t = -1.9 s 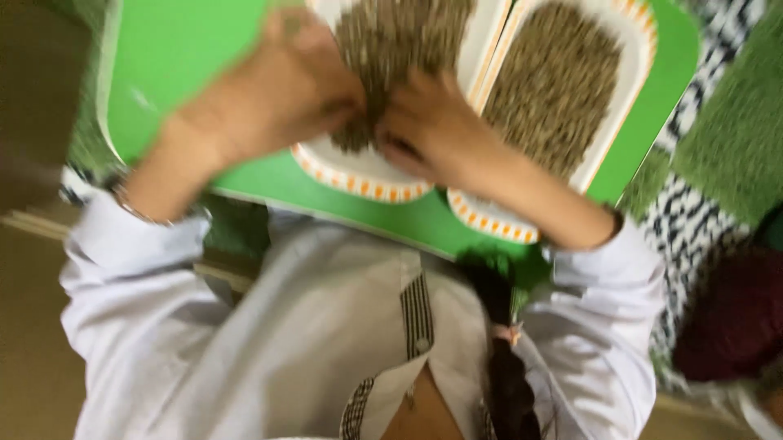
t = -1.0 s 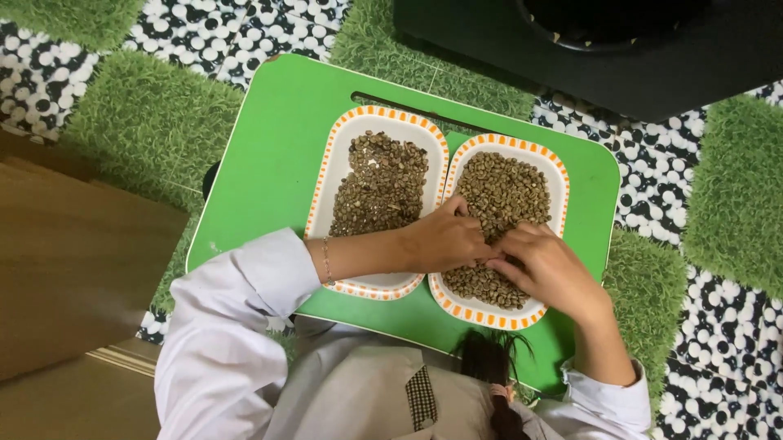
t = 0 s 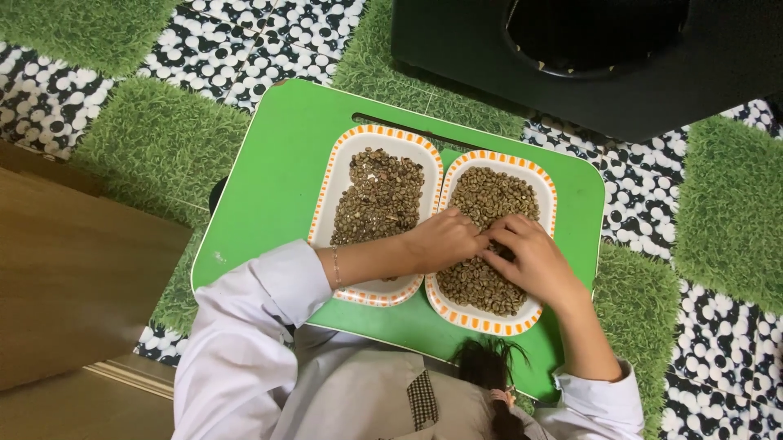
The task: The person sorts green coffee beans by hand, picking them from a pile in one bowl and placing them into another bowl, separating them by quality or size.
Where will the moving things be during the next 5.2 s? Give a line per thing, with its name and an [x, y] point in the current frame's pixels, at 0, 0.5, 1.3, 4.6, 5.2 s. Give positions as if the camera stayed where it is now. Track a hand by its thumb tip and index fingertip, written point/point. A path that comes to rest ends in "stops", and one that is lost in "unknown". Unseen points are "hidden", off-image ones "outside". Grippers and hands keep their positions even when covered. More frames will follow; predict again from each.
left hand: [472, 246]/[469, 241] [398, 274]/[395, 261] [342, 241]/[346, 238] unknown
right hand: [486, 255]/[488, 245] [471, 254]/[469, 252] [389, 222]/[369, 216] [474, 252]/[472, 242] [349, 242]/[345, 237]

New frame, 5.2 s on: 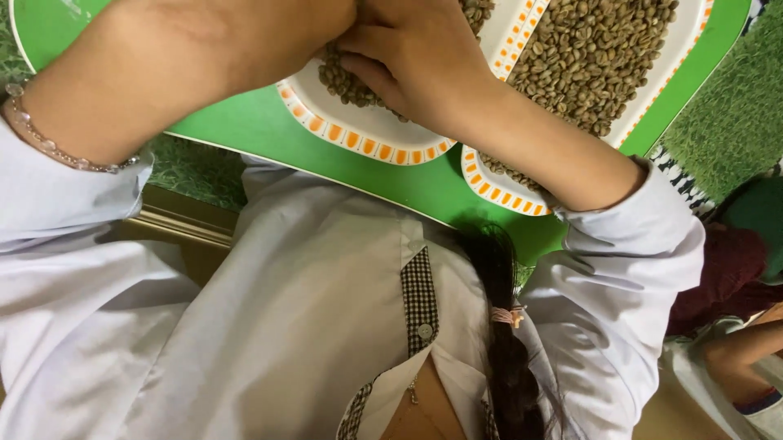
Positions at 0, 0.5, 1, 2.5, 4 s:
right hand: [347, 61]/[340, 48] [412, 81]/[411, 74] [543, 151]/[553, 145] [509, 161]/[510, 160] [542, 131]/[549, 115]

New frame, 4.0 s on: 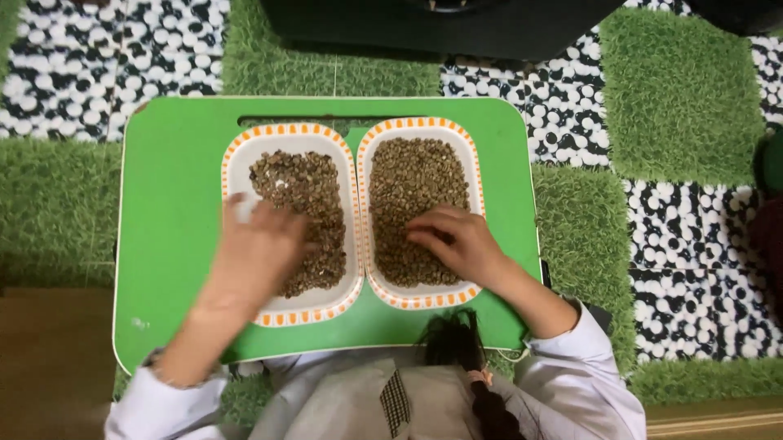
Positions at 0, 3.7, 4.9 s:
left hand: [309, 249]/[298, 229] [283, 232]/[285, 225] [262, 225]/[254, 220]
right hand: [411, 237]/[409, 227] [335, 233]/[326, 227] [349, 231]/[342, 223]

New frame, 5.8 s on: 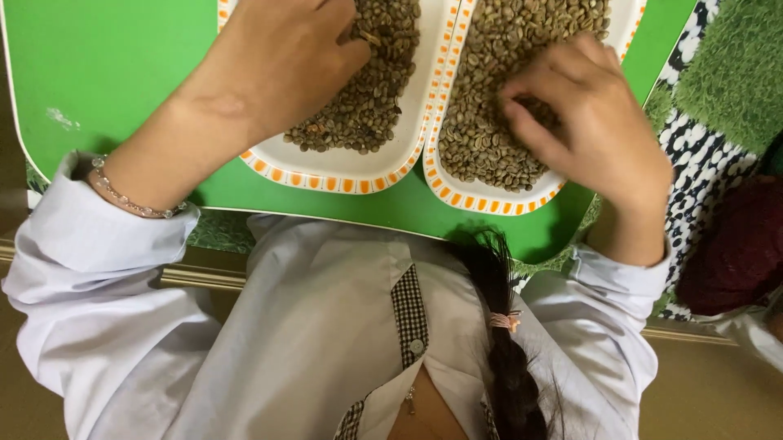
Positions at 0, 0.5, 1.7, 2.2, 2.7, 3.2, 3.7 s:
left hand: [343, 51]/[338, 49] [331, 40]/[318, 43] [261, 21]/[261, 0] unknown
right hand: [509, 109]/[510, 92] [398, 78]/[386, 63] unknown

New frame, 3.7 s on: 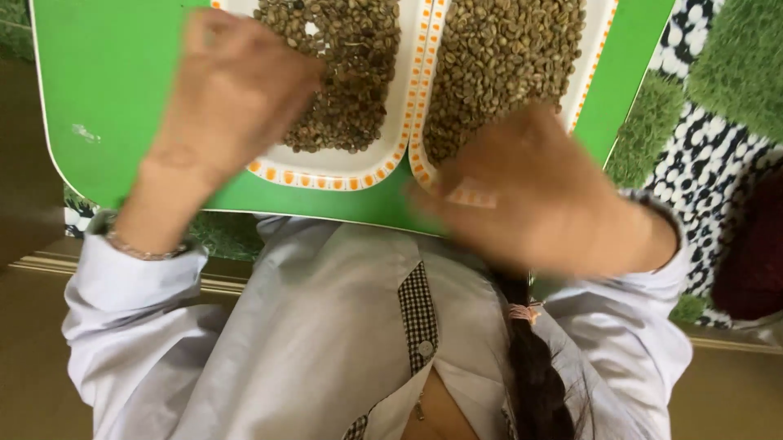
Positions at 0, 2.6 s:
left hand: [316, 73]/[322, 70] [446, 135]/[445, 131]

